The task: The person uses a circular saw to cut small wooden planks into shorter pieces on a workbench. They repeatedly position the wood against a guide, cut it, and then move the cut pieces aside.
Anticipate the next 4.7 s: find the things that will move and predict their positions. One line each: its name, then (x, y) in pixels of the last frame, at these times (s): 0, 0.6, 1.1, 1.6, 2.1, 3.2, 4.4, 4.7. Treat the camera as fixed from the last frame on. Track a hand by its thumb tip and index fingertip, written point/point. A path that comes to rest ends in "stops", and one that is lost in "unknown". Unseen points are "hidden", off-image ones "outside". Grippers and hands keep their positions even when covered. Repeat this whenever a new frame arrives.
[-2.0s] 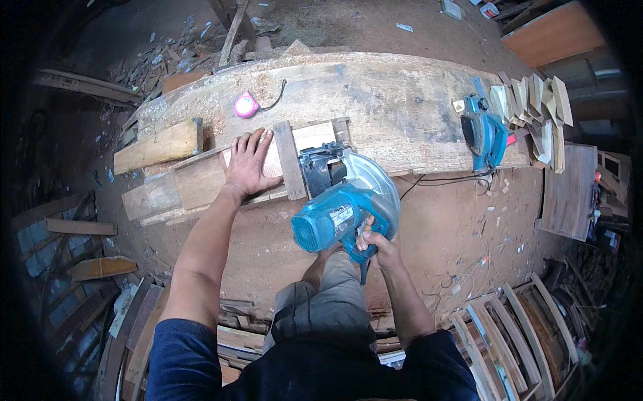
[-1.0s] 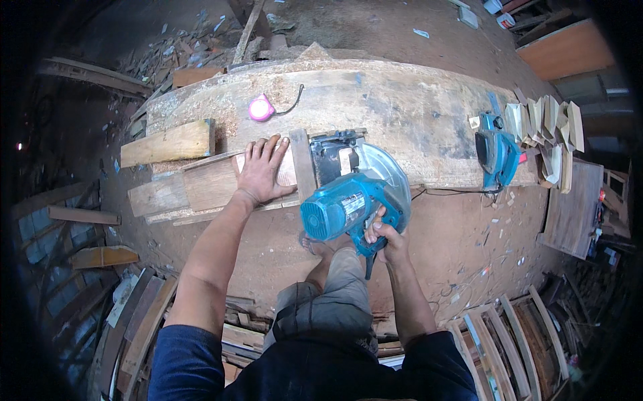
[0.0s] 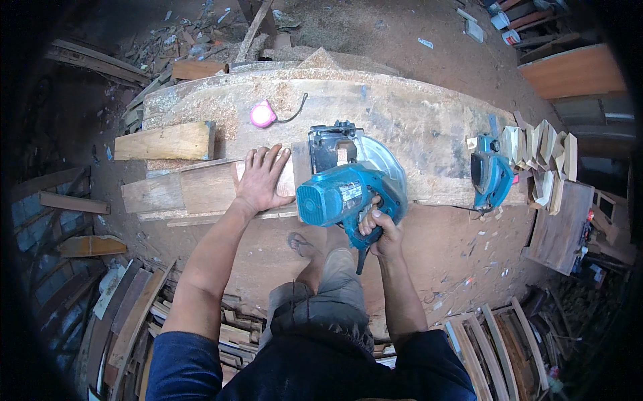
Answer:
teal circular saw: (354, 184) (367, 162) (447, 126) stops
pale wooden plank: (285, 175) (289, 171) (291, 180) (296, 176) (294, 176) (248, 192) (353, 186) (366, 174)
small wooden offcut: hidden hidden (351, 167) (365, 178) hidden hidden hidden hidden
left hand: (291, 198)/(286, 150) (290, 202)/(284, 155) (287, 204)/(280, 158) (283, 200)/(274, 155) (286, 203)/(268, 160) (265, 215)/(245, 173) (316, 209)/(316, 210) (285, 183)/(285, 180)
right hand: (375, 212)/(374, 202) (374, 195)/(373, 181) (427, 149)/(438, 139) (366, 185)/(375, 181) (375, 221)/(396, 199) (324, 186)/(326, 174) (409, 182)/(402, 178) (415, 168)/(410, 165)

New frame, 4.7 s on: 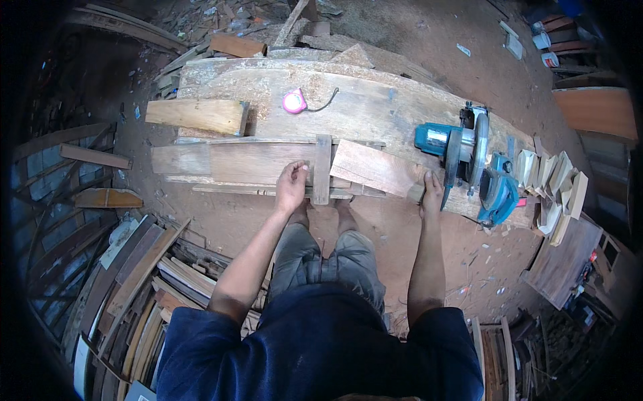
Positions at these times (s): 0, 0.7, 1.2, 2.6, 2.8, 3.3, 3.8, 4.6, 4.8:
pale wooden plank: (380, 170) (366, 165) (355, 166) (360, 166) (360, 166) (359, 165) (361, 163) (368, 165) (369, 166)
left hand: (305, 168)/(305, 165) (312, 157)/(312, 156) (307, 154)/(307, 153) (311, 153)/(310, 151) (313, 152)/(312, 152) (313, 152)/(314, 151) (314, 153)/(315, 152) (350, 177)/(329, 145) (354, 185)/(337, 148)
right hand: (425, 173)/(423, 169) (411, 154)/(412, 150) (384, 164)/(403, 147) (402, 177)/(425, 171) (399, 162)/(416, 155) (351, 186)/(357, 137) (350, 187)/(349, 139) (401, 166)/(409, 165) (410, 165)/(422, 164)

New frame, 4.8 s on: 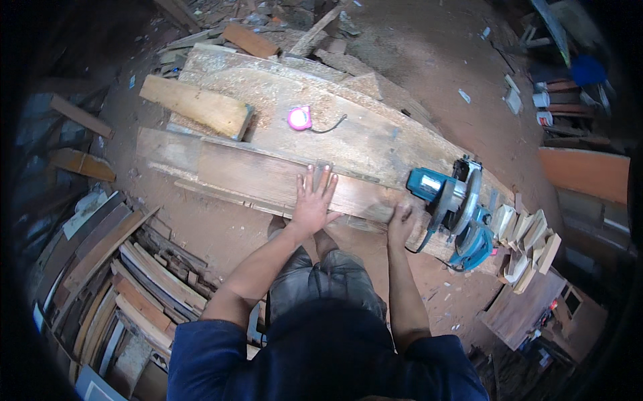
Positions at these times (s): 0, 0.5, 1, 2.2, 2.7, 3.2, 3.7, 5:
teal circular saw: (450, 195) (450, 195) (450, 195) (450, 195) (450, 195) (449, 191) (432, 259) (343, 253)
pale wooden plank: (359, 197) (359, 197) (354, 197) (352, 194) (351, 195) (349, 194) (350, 190) (351, 186)
left hand: (342, 214)/(333, 175) (341, 215)/(335, 178) (339, 216)/(334, 179) (308, 180)/(304, 174) (309, 176)/(306, 174) (303, 176)/(302, 175) (303, 174)/(302, 173) (306, 164)/(300, 165)
right hand: (398, 204)/(408, 204) (410, 199)/(416, 198) (342, 215)/(354, 171) (332, 212)/(342, 167) (337, 207)/(352, 168) (432, 199)/(442, 196) (427, 288)/(430, 280) (347, 283)/(352, 273)

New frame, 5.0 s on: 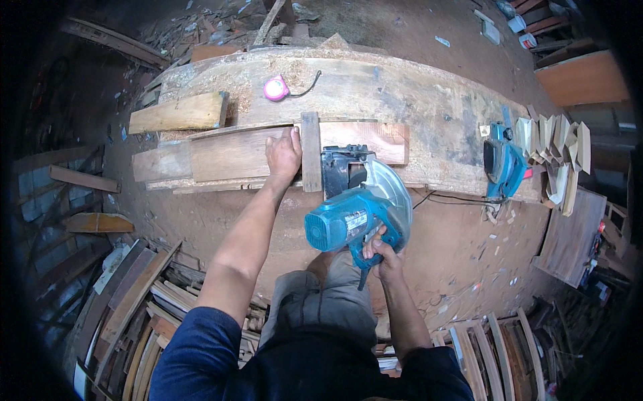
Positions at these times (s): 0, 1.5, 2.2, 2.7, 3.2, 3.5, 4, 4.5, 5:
teal circular saw: (360, 206) (361, 165) (366, 152) (379, 116) (462, 113) (454, 113) stops
pale wooden plank: (352, 139) (350, 141) (324, 156) (307, 165) (324, 151) (322, 151) (336, 156) (368, 154) (350, 134)
left hand: (297, 131)/(292, 136) (297, 132)/(294, 136) (289, 137)/(292, 141) (291, 140)/(287, 138) (292, 136)/(293, 143) (290, 137)/(289, 140) (322, 146)/(304, 148) (323, 143)/(324, 143) (301, 111)/(326, 121)
right hand: (377, 242)/(380, 230) (380, 202)/(382, 191) (372, 180)/(371, 167) (396, 145)/(396, 132) (446, 128)/(452, 118) (373, 154)/(381, 137) (364, 158)/(368, 155) (394, 171)/(393, 170) (393, 158)/(379, 150)

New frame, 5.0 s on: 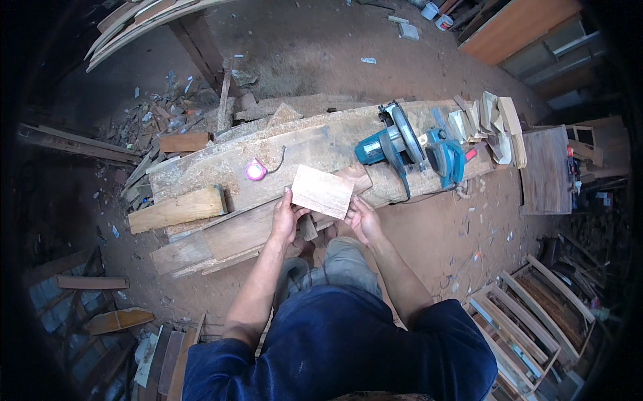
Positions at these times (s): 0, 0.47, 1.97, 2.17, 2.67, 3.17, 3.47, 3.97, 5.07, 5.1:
pale wooden plank: (323, 191) (331, 201) (311, 203) (312, 202) (315, 201) (313, 201) (311, 213) stops
left hand: (285, 188)/(303, 188) (302, 214)/(306, 211) (291, 206)/(290, 209) (287, 208)/(287, 207) (288, 208)/(287, 204) (320, 238)/(289, 206) (305, 224)/(280, 207) (289, 215)/(286, 210) stops
right hand: (358, 196)/(346, 194) (350, 203)/(350, 196) (328, 203)/(327, 198) (324, 197)/(323, 193) (324, 192)/(322, 184) (326, 230)/(309, 194) (326, 232)/(309, 199) (327, 230)/(309, 196) stops

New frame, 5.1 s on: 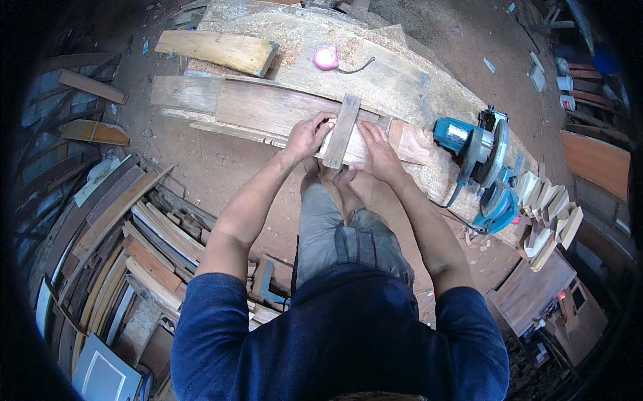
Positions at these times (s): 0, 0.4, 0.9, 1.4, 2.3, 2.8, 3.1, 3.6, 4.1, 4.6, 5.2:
teal circular saw: (476, 145) (476, 145) (476, 145) (476, 145) (477, 143) (422, 216) (382, 213) (367, 204) (366, 202) (367, 201) (369, 193)
pale wooden plank: (350, 143) (349, 143) (354, 143) (350, 143) (351, 141) (353, 140) (354, 137) (355, 131) stops
reddish-brown wooden offcut: (411, 142) (411, 142) (411, 142) (402, 141) (412, 103) stops
right hand: (355, 167)/(361, 123) (359, 163)/(361, 123) (372, 154)/(391, 120) (406, 157)/(412, 126) (466, 150)/(473, 147) (425, 249)/(430, 242) (386, 246)/(390, 238) (369, 236)/(373, 230) (366, 235)/(369, 229) (367, 235)/(370, 229) (370, 228)/(375, 219)

